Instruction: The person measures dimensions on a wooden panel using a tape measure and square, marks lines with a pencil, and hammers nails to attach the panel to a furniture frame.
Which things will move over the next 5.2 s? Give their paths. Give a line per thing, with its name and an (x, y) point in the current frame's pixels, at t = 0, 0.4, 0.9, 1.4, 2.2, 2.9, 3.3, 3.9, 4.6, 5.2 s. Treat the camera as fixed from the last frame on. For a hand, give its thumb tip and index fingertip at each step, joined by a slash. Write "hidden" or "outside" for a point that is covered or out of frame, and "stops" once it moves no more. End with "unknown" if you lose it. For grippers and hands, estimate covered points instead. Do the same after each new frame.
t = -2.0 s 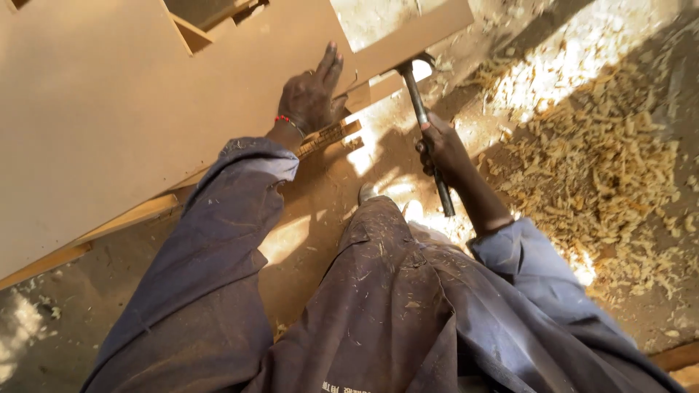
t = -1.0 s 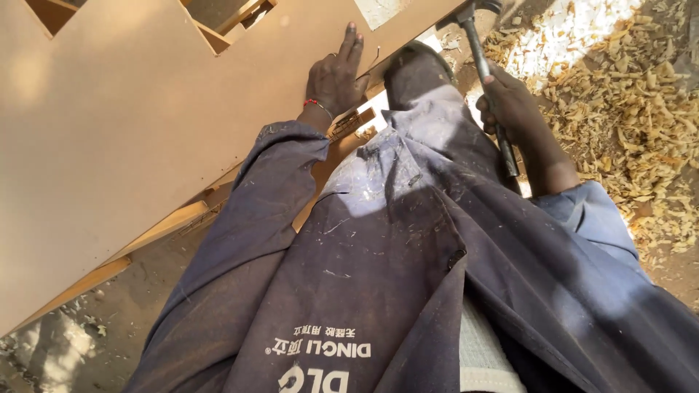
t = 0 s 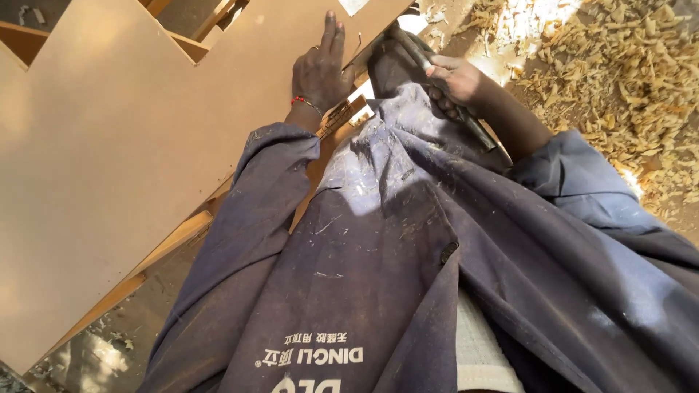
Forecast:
claw hammer: (431, 74) (428, 78) (428, 79) (459, 89) (434, 54) (418, 41) (458, 66) (444, 55) (455, 91) (465, 77)
right hand: (427, 73)/(418, 80) (423, 75)/(420, 80) (425, 78)/(416, 72) (455, 105)/(460, 117) (439, 92)/(442, 98) (427, 75)/(432, 88) (461, 84)/(457, 103) (438, 64)/(435, 84) (460, 105)/(467, 129) (449, 89)/(452, 105)

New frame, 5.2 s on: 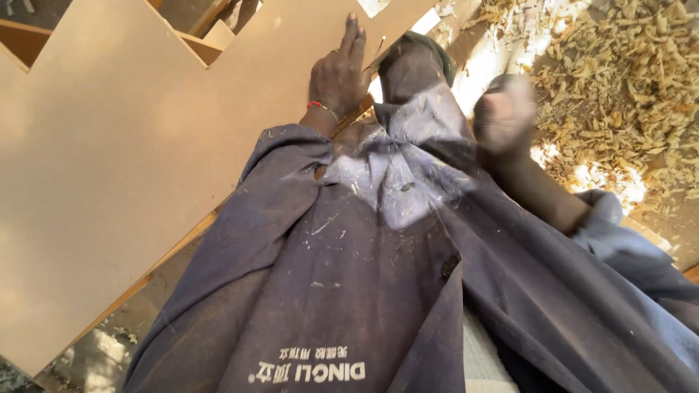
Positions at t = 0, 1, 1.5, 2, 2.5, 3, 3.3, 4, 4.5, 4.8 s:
claw hammer: (505, 87) (432, 66) (436, 66) (437, 34) (433, 47) (448, 59) (439, 113) (439, 53) (434, 29) (465, 49)
steel nail: hidden hidden hidden hidden hidden hidden hidden (454, 118) (394, 67) (362, 46)
left hand: (362, 68)/(361, 29) (369, 65)/(363, 30) (366, 59)/(361, 30) (371, 62)/(362, 35) (448, 71)/(466, 89) (441, 107)/(466, 121) (465, 158)/(463, 168) (439, 125)/(443, 121) (394, 72)/(396, 71) (364, 42)/(362, 47)
right hand: (489, 100)/(486, 114) (448, 103)/(460, 108) (455, 86)/(468, 90) (455, 75)/(458, 87) (460, 98)/(464, 98) (464, 108)/(466, 110) (460, 151)/(462, 152) (459, 104)/(475, 106) (450, 71)/(459, 86) (493, 94)/(494, 108)

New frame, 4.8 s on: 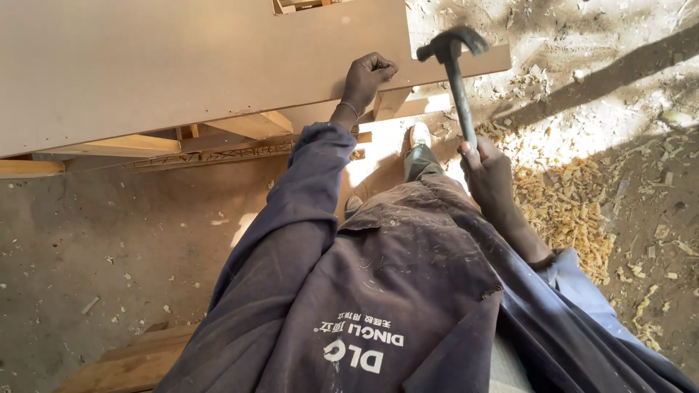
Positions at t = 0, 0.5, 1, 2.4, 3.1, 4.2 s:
claw hammer: (461, 104) (457, 84) (438, 101) (429, 97) (525, 41) (522, 52)
steel nail: (392, 68) (393, 72) (394, 71) hidden (390, 86) (390, 86)
left hand: (395, 67)/(392, 69) (397, 73)/(390, 77) (395, 76)/(394, 77) (370, 90)/(373, 101) stops
right hand: (464, 146)/(460, 158) (463, 127)/(455, 140) (454, 138)/(452, 146) (442, 127)/(455, 139) (523, 64)/(498, 72) (489, 99)/(473, 100)

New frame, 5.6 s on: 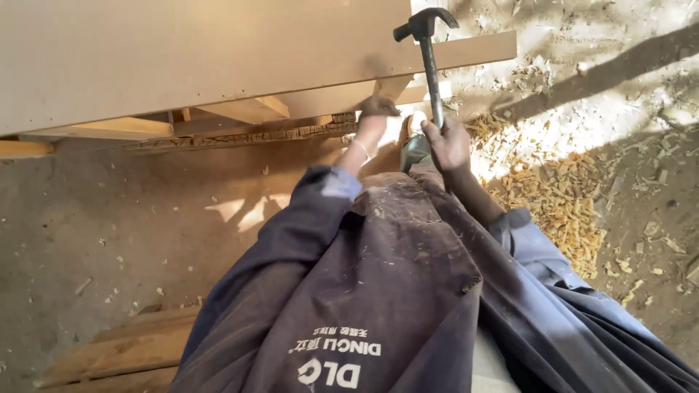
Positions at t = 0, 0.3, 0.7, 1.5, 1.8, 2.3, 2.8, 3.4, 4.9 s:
claw hammer: (433, 82) (419, 102) (432, 91) (473, 87) (463, 75) (448, 79) (442, 89) (435, 86) (436, 105)
steel nail: hidden hidden (421, 137) (407, 48) (405, 52) (406, 52) hidden hidden hidden
left hand: (397, 107)/(398, 107) (416, 152)/(423, 137) (414, 159)/(424, 142) (406, 49)/(408, 47) (405, 56)/(406, 57) (407, 57)/(407, 60) (346, 44)/(357, 20) (348, 45)/(356, 24) (350, 37)/(355, 24)
right hand: (425, 124)/(431, 132) (420, 144)/(422, 147) (422, 137)/(424, 140) (467, 136)/(468, 143) (466, 125)/(461, 138) (456, 122)/(458, 128) (460, 113)/(458, 123) (449, 124)/(450, 133) (449, 123)/(456, 129)

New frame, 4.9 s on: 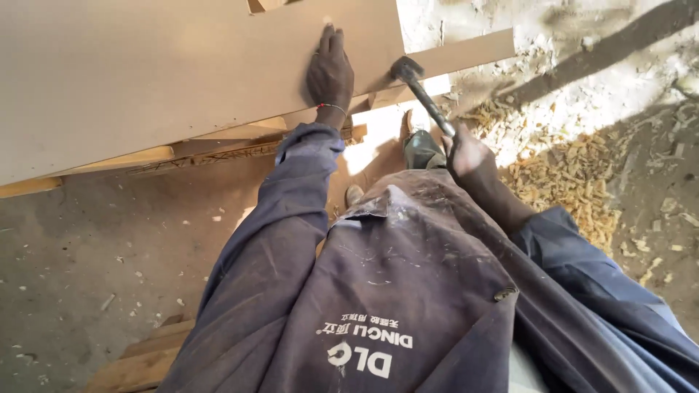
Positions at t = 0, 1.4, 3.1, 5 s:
claw hammer: (431, 109) (450, 89) (442, 106) (439, 121)
left hand: (335, 44)/(339, 30) (388, 102)/(390, 108) (361, 71)/(368, 69) (371, 73)/(379, 74)
right hand: (447, 127)/(455, 131) (445, 118)/(445, 134) (455, 138)/(445, 147) (451, 147)/(450, 159)

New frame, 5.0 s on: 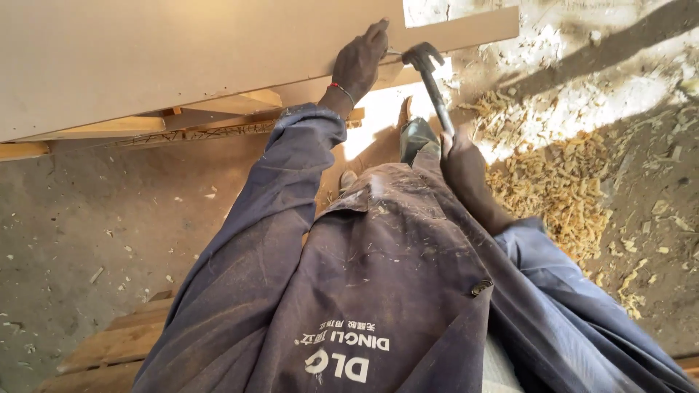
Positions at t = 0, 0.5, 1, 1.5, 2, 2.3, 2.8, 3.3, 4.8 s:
claw hammer: (437, 100) (456, 89) (345, 117) (456, 114) (444, 78) (432, 77) (365, 133) (248, 257) outside
bunch of nails: hidden hidden (356, 182) (336, 176) (371, 180) (364, 190) (331, 197) (292, 248) hidden
left hand: (371, 47)/(380, 48) (425, 149)/(425, 151) (350, 150)/(350, 163) (317, 156)/(319, 153) (351, 164)/(351, 151) (345, 178)/(341, 165) (307, 197)/(313, 187) (266, 251)/(271, 242) outside
right hand: (448, 129)/(446, 141) (438, 140)/(446, 148) (362, 152)/(374, 154) (461, 118)/(469, 126) (435, 80)/(438, 82) (422, 82)/(425, 82) (362, 131)/(363, 138) (256, 256)/(261, 256) outside

